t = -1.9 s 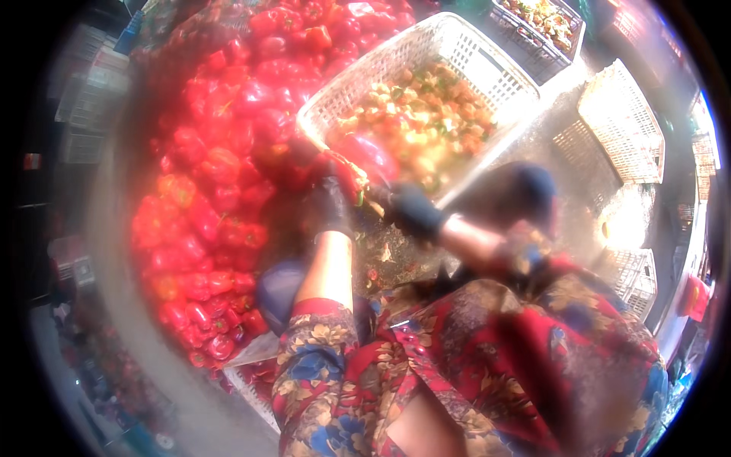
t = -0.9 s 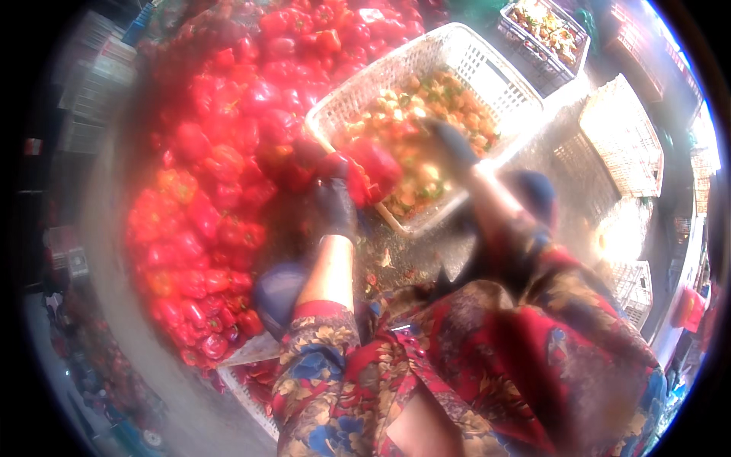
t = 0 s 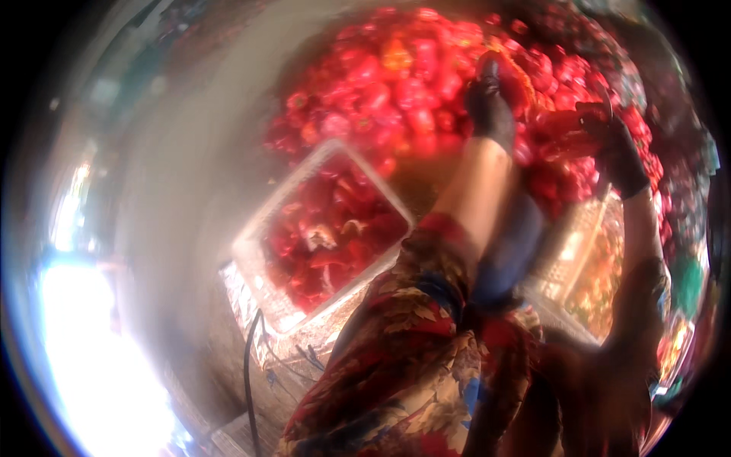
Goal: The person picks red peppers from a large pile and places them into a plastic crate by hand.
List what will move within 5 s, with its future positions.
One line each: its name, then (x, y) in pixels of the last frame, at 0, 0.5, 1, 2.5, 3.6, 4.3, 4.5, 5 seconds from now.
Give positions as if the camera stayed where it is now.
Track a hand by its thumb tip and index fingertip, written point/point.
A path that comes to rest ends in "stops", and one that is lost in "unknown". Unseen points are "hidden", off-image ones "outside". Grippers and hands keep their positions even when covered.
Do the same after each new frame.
small knife: (607, 107) (508, 116) (396, 140) hidden (607, 265) (618, 259) (612, 262) hidden
red bell pepper: (528, 105) (341, 183) (325, 225) hidden hidden hidden hidden hidden
red bell pepper: hidden hidden hidden (537, 212) (545, 212) (627, 252) (627, 264) (604, 259)
left hand: (488, 62)/(500, 63) (306, 171)/(316, 169) (352, 184)/(344, 189) (331, 146)/(332, 145) (547, 201)/(539, 200) (621, 219)/(610, 241) (618, 234)/(609, 240) (576, 260)/(601, 240)
right hand: (588, 132)/(579, 119) (398, 166)/(391, 158) (390, 148)/(388, 152) (605, 287)/(617, 270) (596, 269)/(592, 264) (612, 250)/(610, 234) (607, 257)/(608, 239) (593, 267)/(593, 264)

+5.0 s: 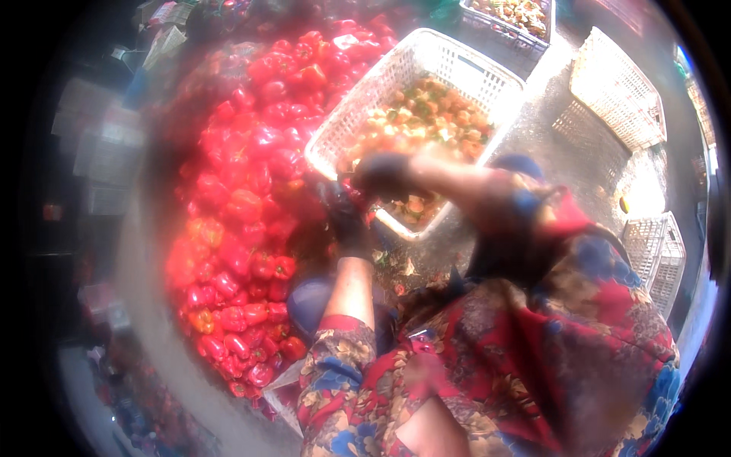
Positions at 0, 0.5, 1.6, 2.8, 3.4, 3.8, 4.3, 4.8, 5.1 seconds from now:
small knife: hidden hidden (350, 202) (364, 199) (368, 206) (374, 202) (383, 197) (348, 207) (356, 203)
left hand: (370, 205)/(343, 182) (345, 179)/(339, 172) (329, 207)/(343, 206) (349, 201)/(350, 200) (345, 206)/(353, 207) (342, 216)/(349, 214) (337, 212)/(349, 210) (338, 215)/(356, 208) (332, 216)/(345, 210)
right hand: (369, 197)/(367, 194) (385, 242)/(375, 232) (348, 216)/(353, 202) (359, 208)/(357, 183) (355, 206)/(357, 202) (357, 205)/(355, 199) (375, 211)/(377, 191) (358, 224)/(364, 217) (356, 218)/(347, 209)

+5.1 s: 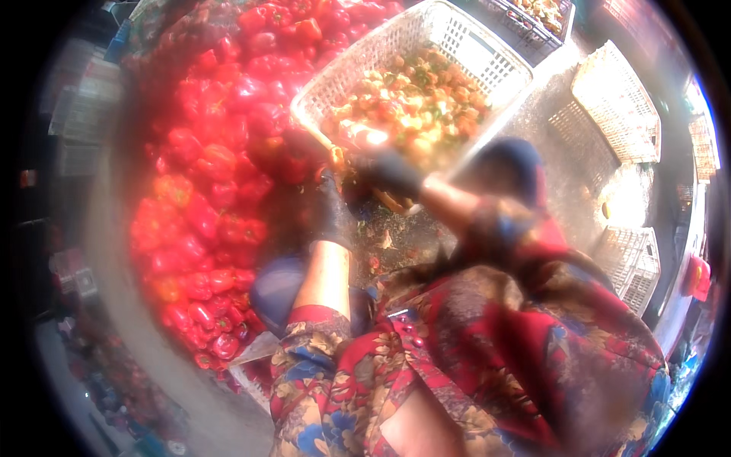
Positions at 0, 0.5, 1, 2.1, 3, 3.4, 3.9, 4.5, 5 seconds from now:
small knife: (348, 163) (345, 165) (362, 168) (172, 318) (178, 305) (326, 89) (406, 119) (379, 156) (371, 155)
red bell pepper: (347, 158) (343, 160) (340, 166) (190, 356) hidden hidden hidden hidden hidden
left hand: (318, 176)/(332, 170) (325, 175)/(334, 173) (328, 173)/(334, 169) (179, 369)/(175, 359) (292, 363)/(282, 363) (305, 359)/(287, 352) (283, 358)/(264, 355) (211, 220)/(193, 229) (211, 161)/(189, 173)
right hand: (347, 180)/(336, 169) (344, 191)/(350, 173) (366, 192)/(359, 184) (195, 332)/(188, 312) (190, 310)/(195, 302) (353, 142)/(327, 127) (400, 159)/(390, 128) (379, 172)/(380, 170) (374, 166)/(374, 169)

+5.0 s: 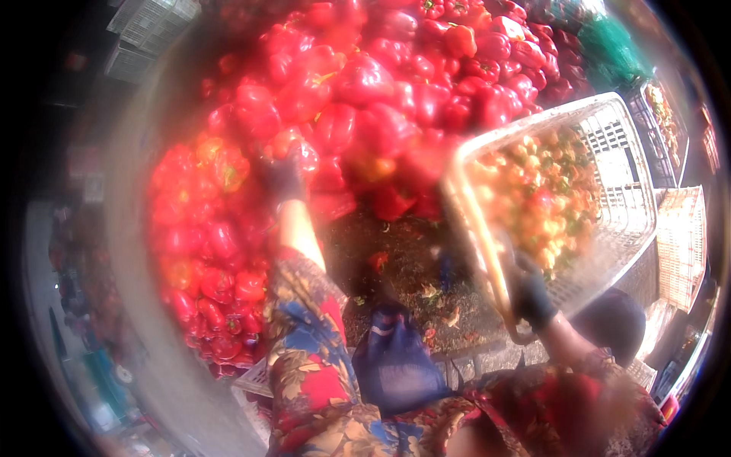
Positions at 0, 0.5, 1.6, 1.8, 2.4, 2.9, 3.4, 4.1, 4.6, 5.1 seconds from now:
small knife: (506, 246) (506, 220) (505, 276) (495, 266) (490, 258) (491, 254) (538, 240) (497, 252) (473, 241) (515, 264)
large orange-red bell pepper: (290, 153) (387, 210) (492, 251) (479, 249) (476, 255) (484, 250) (488, 254) (468, 249) (466, 243) (483, 245)
left hand: (297, 145)/(258, 145) (357, 176)/(371, 148) (461, 223)/(462, 214) (450, 228)/(466, 228) (465, 246)/(460, 233) (485, 248)/(466, 229) (458, 238)/(460, 227) (438, 232)/(455, 226) (447, 232)/(458, 226) (438, 236)/(454, 219)
right hand: (506, 261)/(501, 260) (531, 252)/(509, 246) (512, 288)/(516, 232) (502, 279)/(492, 252) (485, 264)/(476, 244) (494, 261)/(496, 237) (524, 259)/(524, 221) (494, 270)/(492, 260) (481, 256)/(476, 256) (516, 278)/(511, 267)

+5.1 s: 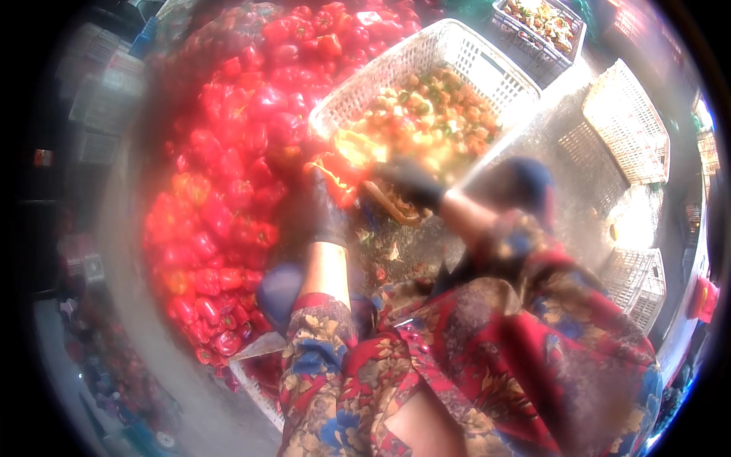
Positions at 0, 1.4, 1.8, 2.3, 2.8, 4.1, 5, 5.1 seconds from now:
small knife: (373, 169) (362, 174) (401, 116) (299, 197) (190, 311) (382, 91) hidden hidden
large orange-red bell pepper: (346, 167) (352, 164) (352, 165) (343, 150) (200, 347) hidden hidden hidden
red bell pepper: (254, 233) (254, 233) (254, 233) (254, 233) (254, 233) (254, 233) (267, 194) (268, 194)
left hand: (312, 173)/(330, 163) (331, 169)/(333, 168) (325, 167)/(335, 162) (323, 156)/(327, 155) (215, 366)/(196, 357) (286, 400)/(276, 398) (254, 212)/(261, 202) (255, 212)/(262, 202)
right hand: (373, 176)/(378, 175) (357, 184)/(364, 176) (385, 146)/(389, 130) (376, 145)/(358, 147) (202, 325)/(196, 324) (371, 127)/(367, 116) (247, 188)/(252, 184) (248, 189)/(254, 186)

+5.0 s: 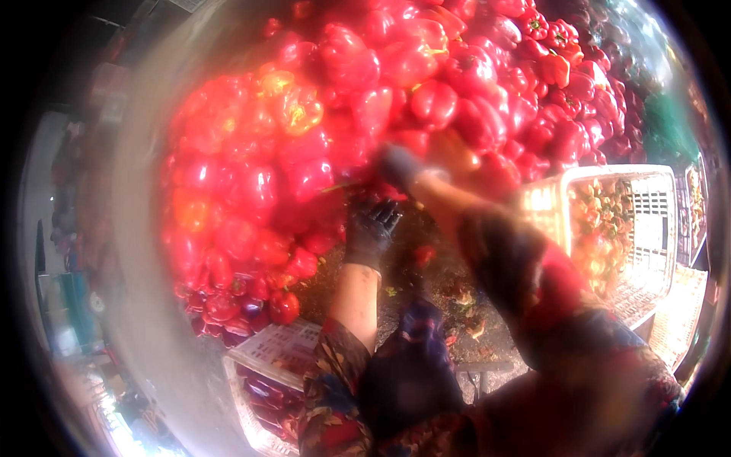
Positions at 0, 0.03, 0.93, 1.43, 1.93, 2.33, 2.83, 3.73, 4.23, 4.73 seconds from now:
small knife: hidden hidden (540, 257) (609, 240) (579, 255) (530, 272) (546, 311) (565, 273) (544, 250) (563, 269)
red bell pepper: (377, 181) (377, 181) (517, 231) (511, 267) (518, 260) (501, 255) (528, 267) (540, 253) (512, 246) (541, 245)
left hand: (353, 199)/(369, 191) (354, 198)/(369, 191) (538, 203)/(546, 220) (549, 270)/(544, 256) (526, 248)/(526, 246) (528, 255)/(511, 237) (551, 256)/(540, 235) (541, 251)/(538, 233) (529, 235)/(522, 210) (555, 259)/(543, 253)
right hand: (359, 160)/(364, 157) (359, 162)/(364, 160) (539, 278)/(534, 272) (597, 262)/(587, 246) (571, 278)/(561, 269) (530, 300)/(525, 294) (545, 327)/(542, 321) (572, 281)/(562, 270) (523, 261)/(544, 227) (575, 278)/(561, 260)

